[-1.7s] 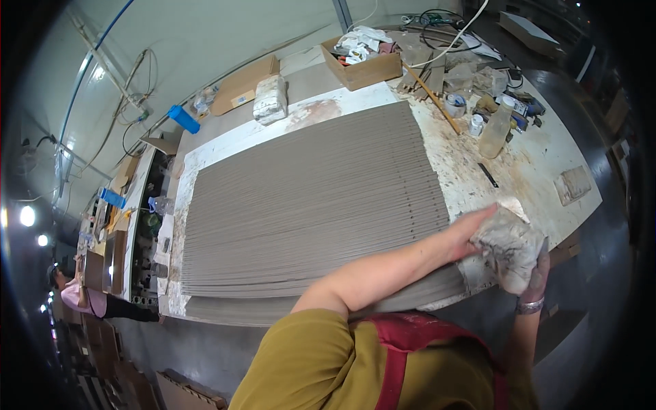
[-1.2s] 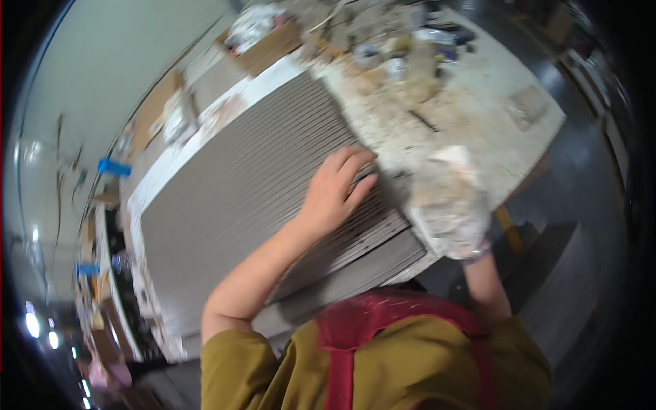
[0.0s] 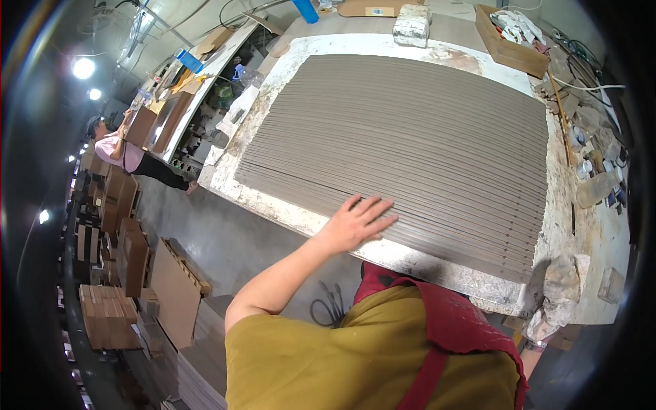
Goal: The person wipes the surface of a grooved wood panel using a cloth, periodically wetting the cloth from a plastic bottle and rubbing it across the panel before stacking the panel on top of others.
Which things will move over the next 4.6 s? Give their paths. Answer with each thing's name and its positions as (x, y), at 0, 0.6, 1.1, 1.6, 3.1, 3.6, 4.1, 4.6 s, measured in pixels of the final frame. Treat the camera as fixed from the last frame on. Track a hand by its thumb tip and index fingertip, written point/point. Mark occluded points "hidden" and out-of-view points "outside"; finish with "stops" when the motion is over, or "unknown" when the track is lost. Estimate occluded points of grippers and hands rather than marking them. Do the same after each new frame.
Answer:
stained white cloth: (560, 287) (543, 292) (531, 274) (614, 247) (574, 257) (568, 262) (562, 291) (568, 301)
clear plastic bottle with white cap: (598, 189) (598, 189) (598, 189) (598, 189) (603, 202) (594, 208) (592, 175) (586, 170)
long narrow grey wood board: (369, 227) (421, 248) hidden hidden hidden hidden hidden hidden
left hand: (379, 242)/(394, 217) (407, 236)/(420, 206) (563, 249)/(557, 255) (586, 173)/(585, 159) (593, 185)/(604, 204) (585, 196)/(598, 210) (589, 185)/(590, 157) (484, 178)/(502, 134)
right hand: (556, 285)/(550, 269) (560, 302)/(556, 278) (542, 289)/(544, 272) (625, 252)/(624, 242) (586, 263)/(583, 252) (585, 261)/(582, 251) (571, 303)/(574, 288) (577, 315)/(579, 295)

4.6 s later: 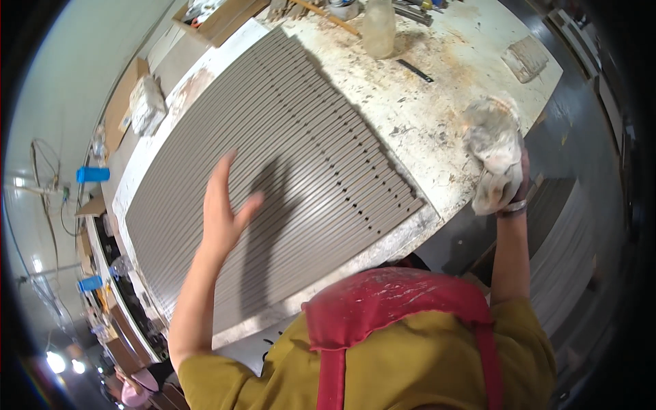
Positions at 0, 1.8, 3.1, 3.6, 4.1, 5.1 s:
stained white cloth: (494, 149) (351, 135) (245, 188) (313, 134) (351, 120) (255, 178)
left hand: (266, 199)/(233, 150) (261, 312)/(237, 285) (220, 274)/(196, 252) (208, 247)/(190, 229) (211, 242)/(193, 224) (211, 235)/(194, 216)
right hand: (520, 147)/(501, 128) (353, 144)/(350, 138) (254, 199)/(255, 185) (320, 141)/(319, 146) (352, 133)/(350, 121) (259, 176)/(255, 164)

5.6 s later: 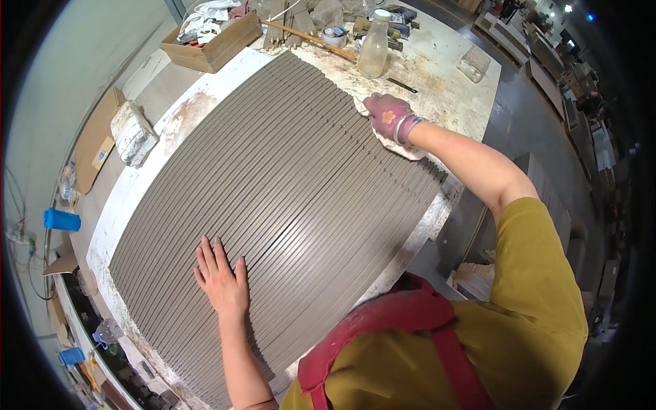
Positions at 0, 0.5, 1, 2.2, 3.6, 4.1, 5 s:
stained white cloth: (369, 113) (334, 132) (351, 197) (440, 145) (391, 182) (440, 160) (432, 122)
left hand: (239, 260)/(214, 241) (234, 263)/(211, 244) (323, 333)/(296, 295) (325, 321)/(301, 289) (321, 324)/(296, 291) (322, 323)/(297, 289) (419, 106)/(405, 99)
right hand: (368, 111)/(369, 117) (330, 141)/(325, 145) (359, 191)/(352, 186) (427, 140)/(427, 136) (413, 184)/(406, 175) (440, 158)/(435, 147) (444, 100)/(429, 97)

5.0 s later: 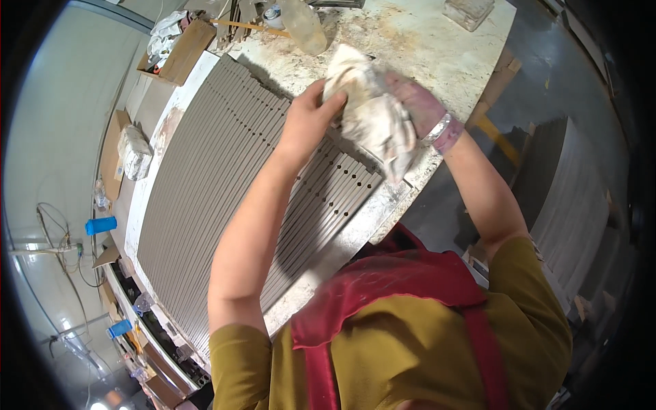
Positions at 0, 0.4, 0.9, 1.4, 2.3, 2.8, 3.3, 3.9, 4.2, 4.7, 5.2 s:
stained white cloth: (369, 108) (368, 84) (393, 69) (416, 74) (407, 94) (455, 125) (481, 140) (389, 152) (405, 147) (362, 149) (311, 206)
clear plastic bottle with white cap: (303, 25) (303, 25) (304, 20) (351, 65) (340, 53) (342, 24) (335, 17) stops
left hand: (338, 94)/(332, 83) (335, 49)/(353, 55) (321, 31)/(283, 16) (351, 87)/(380, 51) (342, 61)/(371, 41) (347, 14)/outside (275, 262)/(253, 225) (269, 309)/(254, 289) unknown
right hand: (386, 74)/(370, 72) (406, 94)/(380, 85) (420, 60)/(396, 50) (422, 80)/(409, 61) (427, 74)/(400, 63) (483, 127)/(464, 114) (504, 134)/(485, 116) (392, 174)/(387, 160) (406, 151)/(403, 145) (370, 183)/(366, 168) (333, 225)/(326, 221)

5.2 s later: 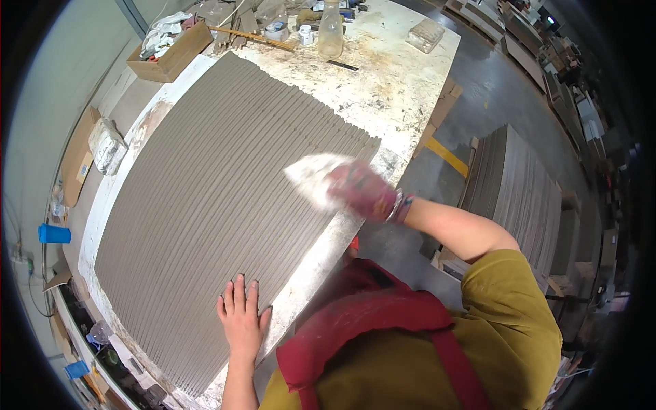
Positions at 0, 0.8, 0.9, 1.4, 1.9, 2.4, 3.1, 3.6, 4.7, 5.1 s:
stained white cloth: (316, 178) (347, 127) (341, 135) (334, 141) (345, 117) (333, 132) (330, 133) (306, 146) (257, 276) (195, 376)
left hand: (267, 313)/(251, 285) (267, 313)/(253, 285) (267, 314)/(252, 285) (267, 314)/(251, 287) (270, 312)/(254, 284) (268, 311)/(254, 286) (269, 312)/(252, 284) (249, 337)/(210, 314) (214, 383)/(190, 385) (210, 379)/(194, 378)
right hand: (339, 195)/(332, 192) (356, 142)/(351, 132) (351, 152)/(343, 136) (344, 169)/(338, 155) (349, 137)/(348, 120) (346, 146)/(340, 130) (344, 152)/(334, 139) (313, 196)/(300, 181) (308, 295)/(284, 295) (227, 376)/(213, 378)

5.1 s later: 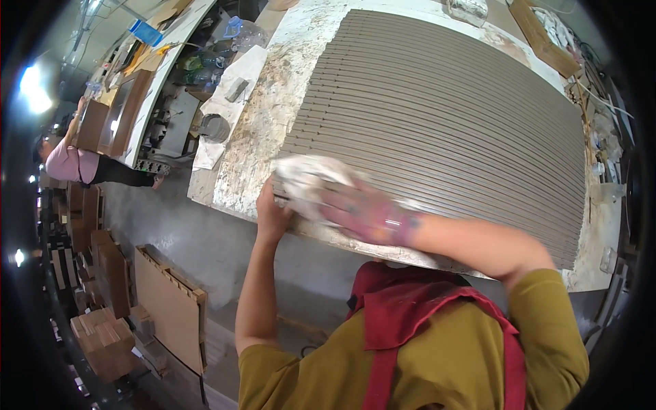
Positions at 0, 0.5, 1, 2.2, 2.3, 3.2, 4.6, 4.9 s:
stained white cloth: (311, 184) (336, 145) (548, 168) (585, 213) (554, 187) (560, 196) (578, 221) (597, 204)
left hand: (296, 198)/(283, 176) (310, 208)/(274, 174) (297, 205)/(278, 175) (427, 104)/(431, 80) (420, 102)/(422, 78) (434, 113)/(435, 83) (504, 224)/(518, 197) (496, 218)/(509, 190)
right hand: (340, 228)/(325, 210) (347, 204)/(336, 172) (531, 200)/(535, 180) (566, 217)/(572, 213) (533, 210)/(538, 198) (552, 204)/(566, 189) (570, 233)/(569, 229) (593, 209)/(596, 203)

